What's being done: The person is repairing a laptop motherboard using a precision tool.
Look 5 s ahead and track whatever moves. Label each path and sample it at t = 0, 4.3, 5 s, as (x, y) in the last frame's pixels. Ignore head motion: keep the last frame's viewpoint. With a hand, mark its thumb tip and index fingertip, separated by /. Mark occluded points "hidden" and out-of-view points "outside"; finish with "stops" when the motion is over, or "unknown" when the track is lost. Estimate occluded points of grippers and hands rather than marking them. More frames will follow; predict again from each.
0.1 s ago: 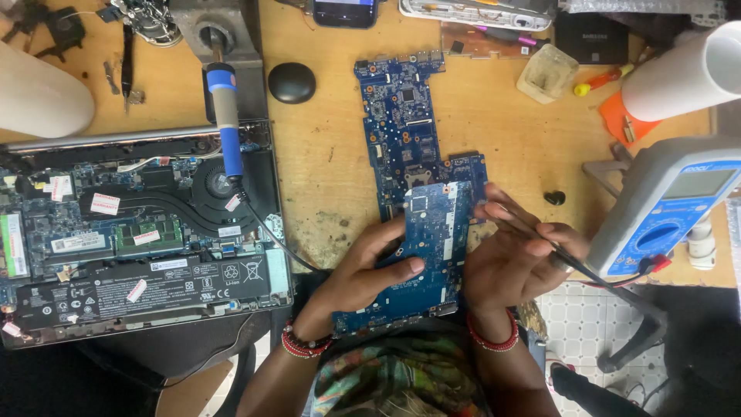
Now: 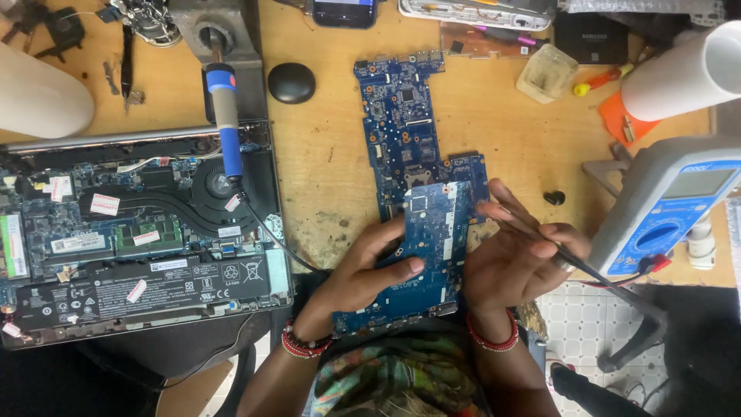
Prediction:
blue laptop motherboard: (426, 257) (434, 281) (445, 282)
black precision tweezers: (551, 246) hidden (551, 263)
left hand: (424, 267)/(445, 236) (433, 283)/(449, 246) (443, 289)/(460, 254)
right hand: (556, 252)/(548, 235) (528, 352)/(547, 363) (582, 250)/(522, 210)

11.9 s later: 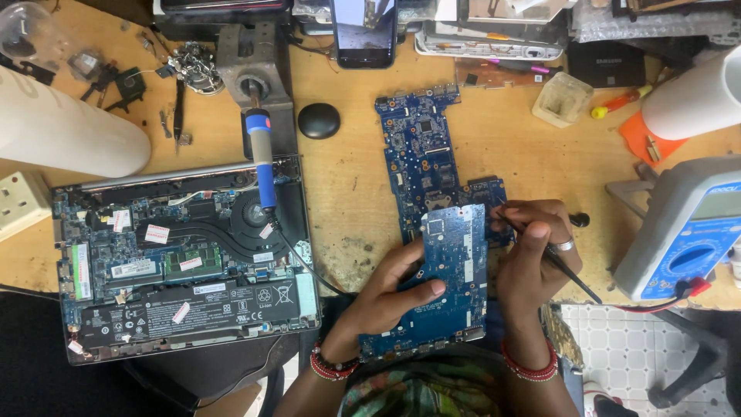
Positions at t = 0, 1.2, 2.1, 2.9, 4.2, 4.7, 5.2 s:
black precision tweezers: (551, 256) (565, 266) (495, 272) (493, 267) stops
left hand: (445, 284)/(460, 257) (444, 288)/(446, 224) (441, 282)/(446, 224) (451, 280)/(434, 207) (451, 280)/(434, 203) (455, 281)/(452, 214) (454, 279)/(438, 199)
right hand: (546, 221)/(511, 215) (540, 228)/(543, 221) (455, 256)/(473, 251) (454, 248)/(468, 248) stops

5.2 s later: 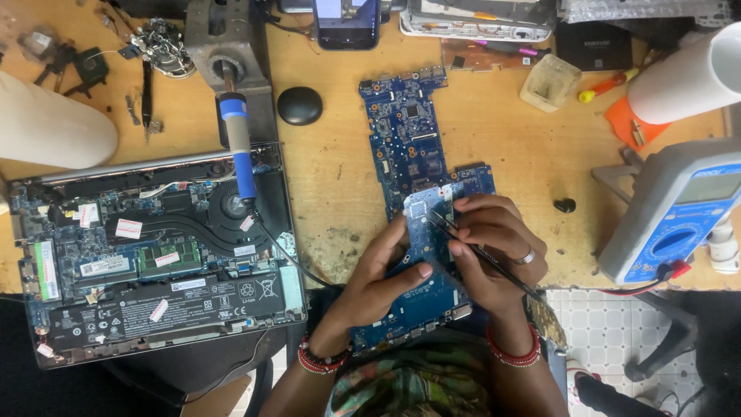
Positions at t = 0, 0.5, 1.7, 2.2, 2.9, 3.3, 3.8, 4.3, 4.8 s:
left hand: (444, 268)/(427, 185) (444, 269)/(431, 189) (437, 269)/(424, 194) (432, 268)/(428, 204) (437, 270)/(440, 226) (422, 268)/(420, 204) (432, 266)/(430, 200) (441, 264)/(442, 197) (437, 268)/(433, 200)

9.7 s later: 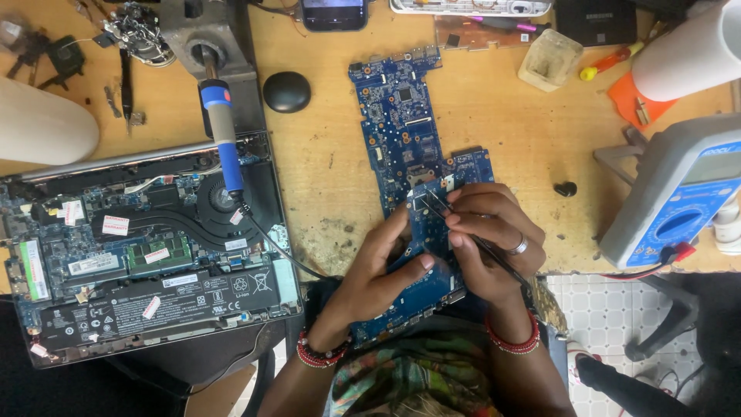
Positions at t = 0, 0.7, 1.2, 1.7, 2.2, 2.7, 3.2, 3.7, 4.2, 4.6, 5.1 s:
left hand: (434, 255)/(427, 179) (432, 260)/(426, 181) (430, 259)/(423, 184) (431, 259)/(425, 183) (431, 259)/(427, 180) (431, 264)/(434, 199) (433, 258)/(424, 176) (422, 261)/(417, 189) (434, 258)/(427, 179) stops

